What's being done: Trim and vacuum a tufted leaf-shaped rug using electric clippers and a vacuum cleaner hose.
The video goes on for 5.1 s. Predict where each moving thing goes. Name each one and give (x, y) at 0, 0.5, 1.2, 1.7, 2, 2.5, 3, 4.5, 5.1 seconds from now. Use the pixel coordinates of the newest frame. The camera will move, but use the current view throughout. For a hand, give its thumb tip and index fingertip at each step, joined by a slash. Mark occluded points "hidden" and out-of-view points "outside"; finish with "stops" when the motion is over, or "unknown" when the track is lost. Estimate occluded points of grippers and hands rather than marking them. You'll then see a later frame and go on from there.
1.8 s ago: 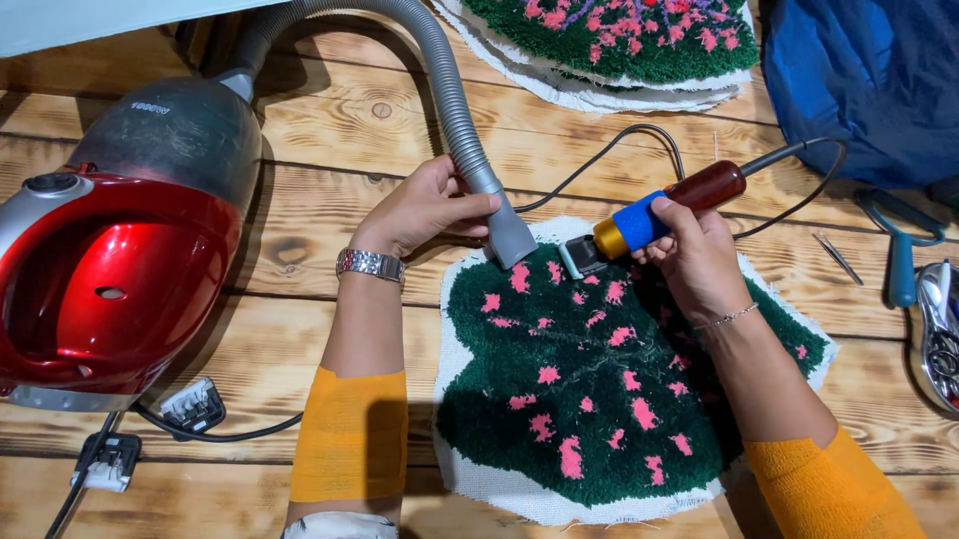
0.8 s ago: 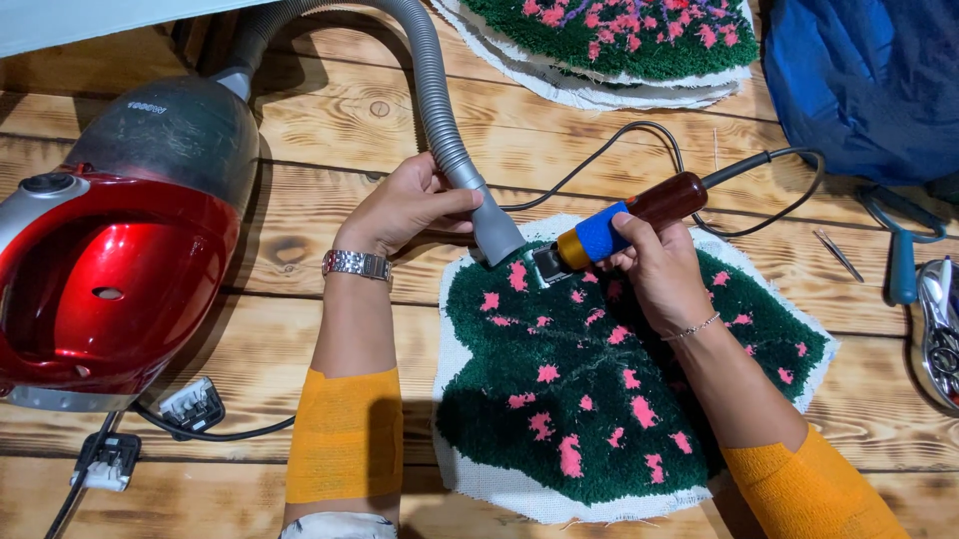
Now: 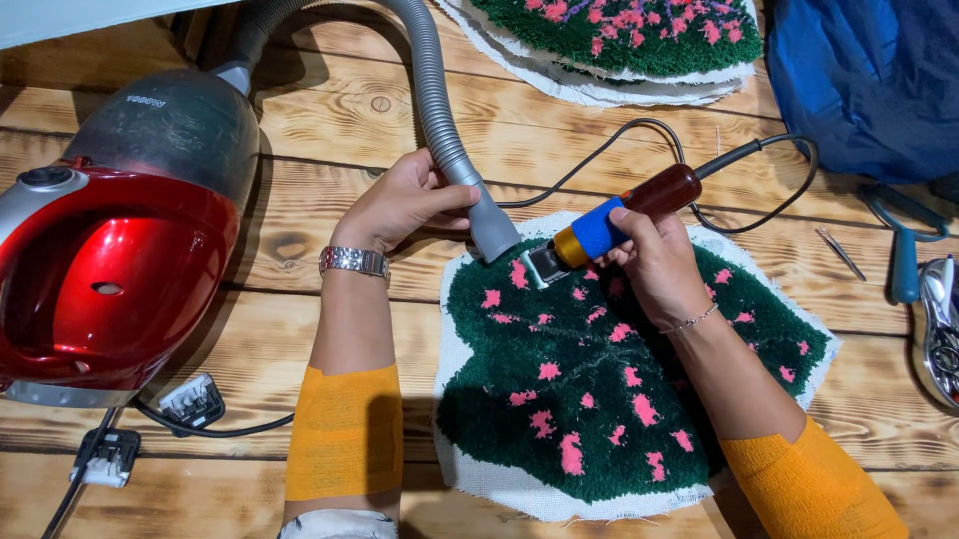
electric clippers with maroon body and blue tape: (617, 220) (627, 227) (633, 228) (641, 266) (638, 281) (644, 278) (628, 274) (702, 237) (696, 248)
grey ribbed vacuum hose with nozzle: (432, 99) (435, 102) (437, 103) (439, 107) (443, 112) (439, 112) (438, 112) (459, 111) (439, 104)
left hand: (476, 192)/(467, 175) (477, 198)/(472, 179) (476, 200)/(469, 181) (481, 202)/(473, 184) (487, 209)/(480, 191) (485, 214)/(479, 193) (481, 208)/(473, 188) (507, 203)/(495, 187) (519, 214)/(502, 199)
right hand: (617, 210)/(617, 216) (631, 219)/(633, 215) (638, 219)/(639, 219) (643, 255)/(649, 246) (641, 272)/(655, 260) (644, 268)/(655, 262) (625, 262)/(630, 261) (701, 225)/(706, 217) (683, 238)/(696, 236)

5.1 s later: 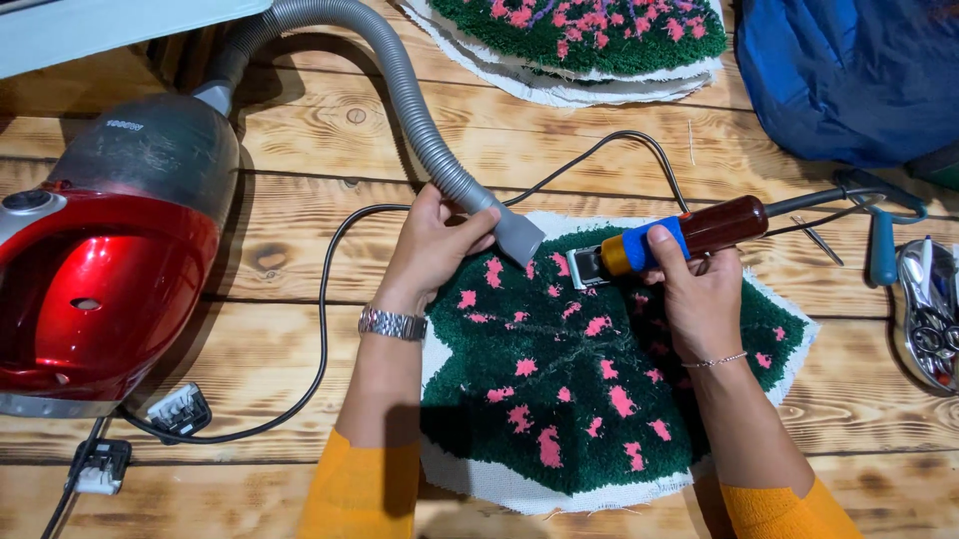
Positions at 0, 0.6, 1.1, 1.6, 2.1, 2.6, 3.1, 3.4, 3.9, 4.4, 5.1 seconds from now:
electric clippers with maroon body and blue tape: (670, 240) (631, 242) (639, 240) (642, 240) (644, 231) (618, 227) (632, 248) (638, 244) (620, 240) (620, 233) (615, 227)
grey ribbed vacuum hose with nozzle: (411, 108) (386, 117) (387, 118) (383, 119) stops
left hand: (496, 213)/(479, 199) (486, 227)/(466, 210) (484, 226)/(465, 207) (478, 225)/(459, 206) (484, 226)/(463, 207) (480, 221)/(459, 201) (475, 221)/(455, 200) (473, 220)/(454, 199) (471, 217)/(452, 195) stops
right hand: (656, 230)/(670, 228) (614, 233)/(631, 228) (619, 230)/(639, 226) (626, 229)/(644, 226) (627, 219)/(646, 216) (600, 219)/(617, 211) (618, 240)/(635, 234) (624, 237)/(636, 234) (601, 235)/(617, 230) (605, 225)/(620, 221) (597, 220)/(610, 217)

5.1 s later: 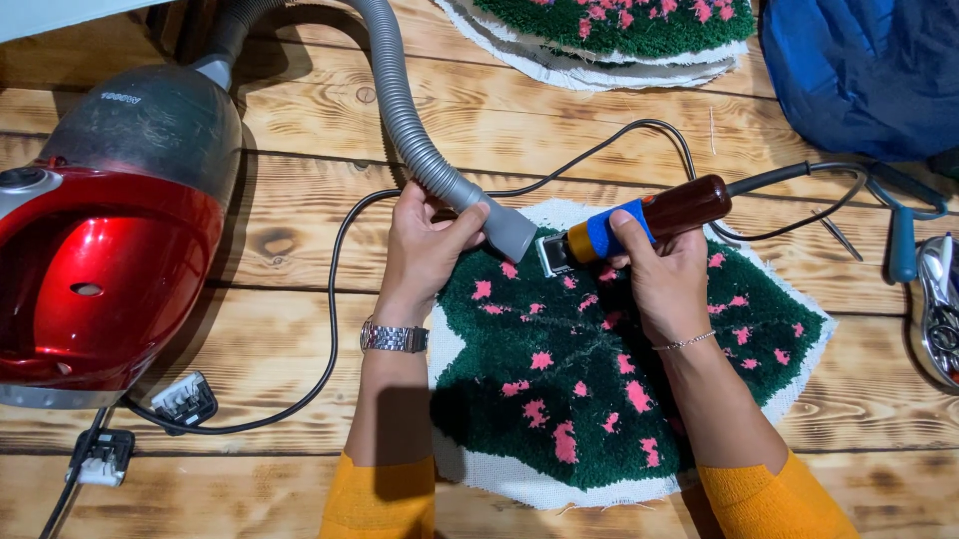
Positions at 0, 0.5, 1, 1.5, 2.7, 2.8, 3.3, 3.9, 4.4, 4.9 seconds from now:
electric clippers with maroon body and blue tape: (637, 223) (643, 213) (626, 212) (672, 213) (650, 225) (644, 227) (637, 225) (645, 228) (637, 222) (626, 215)
left hand: (484, 205)/(463, 182) (480, 204)/(458, 181) (476, 201)/(454, 178) (483, 194)/(471, 182) (474, 196)/(458, 180) (473, 198)/(456, 181) (475, 198)/(457, 182) (470, 198)/(453, 181) stops
right hand: (619, 215)/(632, 212) (634, 202)/(647, 197) (611, 201)/(623, 201) (687, 197)/(676, 206) (643, 215)/(650, 214) (634, 217)/(650, 211) (624, 213)/(642, 206) (631, 216)/(646, 213) (631, 207)/(640, 211) (611, 201)/(626, 201)

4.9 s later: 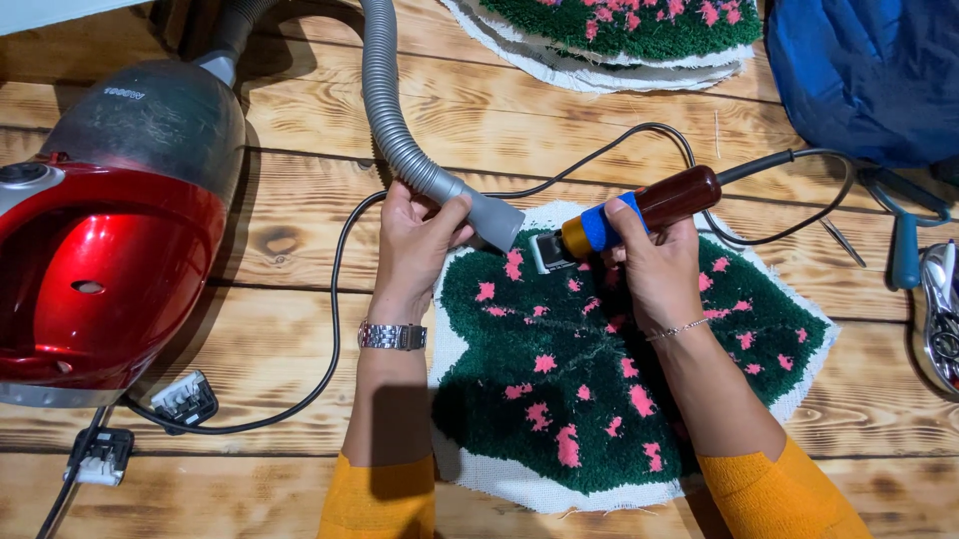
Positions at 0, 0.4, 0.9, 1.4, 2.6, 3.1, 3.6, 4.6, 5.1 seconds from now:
electric clippers with maroon body and blue tape: (628, 217) (624, 208) (608, 203) (606, 197) (616, 209) (691, 240) (697, 281) (720, 311) (699, 322)
grey ribbed vacuum hose with nozzle: (382, 99) (380, 99) (383, 102) (384, 102) (389, 105) (427, 110) (447, 115) (449, 123) (439, 121)
left hand: (467, 197)/(448, 181) (458, 193)/(440, 174) (457, 189)/(436, 175) (456, 189)/(439, 177) (456, 191)/(439, 179) (499, 220)/(484, 196) (521, 240)/(503, 210) (538, 270)/(526, 238) (525, 262)/(508, 229)
right hand: (613, 202)/(628, 203) (611, 192)/(623, 196) (593, 186)/(609, 189) (593, 181)/(608, 181) (609, 195)/(617, 195) (692, 228)/(698, 226) (690, 273)/(708, 261) (707, 306)/(738, 285) (687, 320)/(719, 300)

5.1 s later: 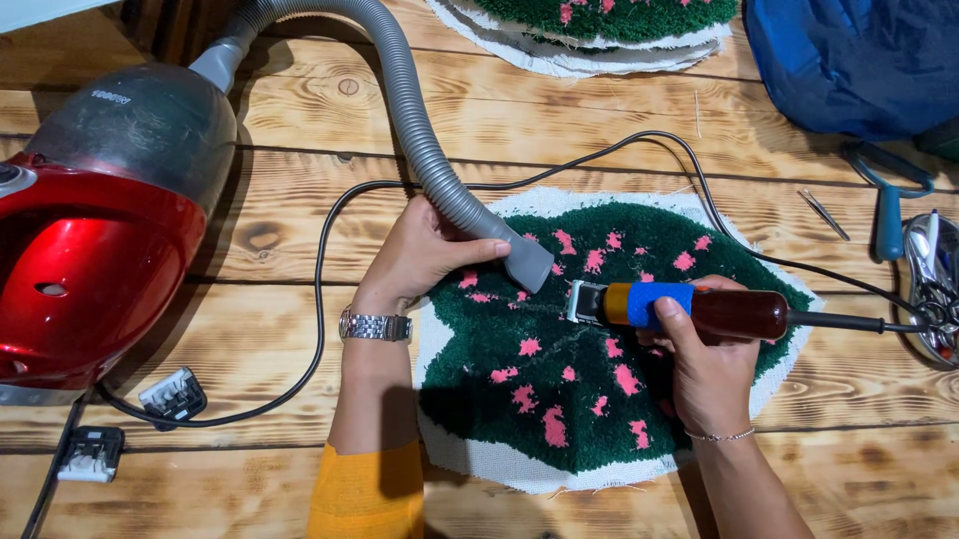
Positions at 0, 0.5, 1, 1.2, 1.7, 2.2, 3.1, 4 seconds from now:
electric clippers with maroon body and blue tape: (677, 307) (664, 304) (664, 297) (683, 291) (700, 271) (685, 253) (671, 250) (657, 235)
grey ribbed vacuum hose with nozzle: (409, 111) (405, 111) (402, 112) (405, 113) (385, 108) (380, 102) (399, 109) (398, 111)
left hand: (502, 251)/(485, 218) (496, 246)/(479, 215) (495, 244)/(480, 216) (496, 247)/(479, 217) (491, 234)/(481, 205) (487, 224)/(468, 204) (486, 229)/(470, 201) (485, 238)/(473, 210)
right hand: (665, 305)/(698, 285) (651, 302)/(686, 283) (649, 295)/(684, 272) (671, 287)/(704, 268) (726, 264)/(707, 248) (699, 257)/(673, 240) (637, 252)/(664, 239) (626, 241)/(655, 221)

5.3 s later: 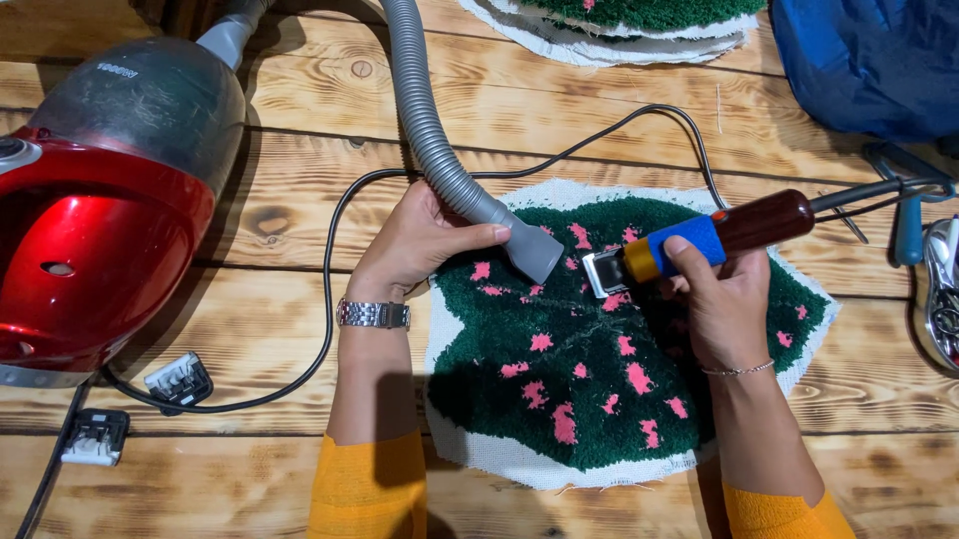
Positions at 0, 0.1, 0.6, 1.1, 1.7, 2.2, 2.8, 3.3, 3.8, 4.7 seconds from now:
electric clippers with maroon body and blue tape: (698, 243) (718, 248) (747, 305) (715, 314) (770, 367) (772, 279) (737, 274) (739, 277) (753, 277) (735, 277)
grey ribbed vacuum hose with nozzle: (415, 102) (418, 103) (449, 135) (433, 151) (448, 157) (450, 113) (442, 109) (455, 112) (430, 99) (435, 93)
left hand: (499, 234)/(481, 202) (501, 237)/(487, 205) (534, 287)/(519, 256) (530, 301)/(512, 274) (542, 313)/(526, 292) (544, 250)/(522, 226) (539, 251)/(512, 220) (556, 257)/(533, 225) (545, 253)/(531, 235) (543, 254)/(548, 242)
right hand: (673, 241)/(699, 226) (695, 243)/(722, 235) (723, 295)/(758, 282) (685, 311)/(718, 297) (769, 354)/(774, 353) (763, 260)/(790, 256) (713, 263)/(747, 255) (719, 268)/(752, 259) (768, 263)/(749, 264) (760, 271)/(727, 260)

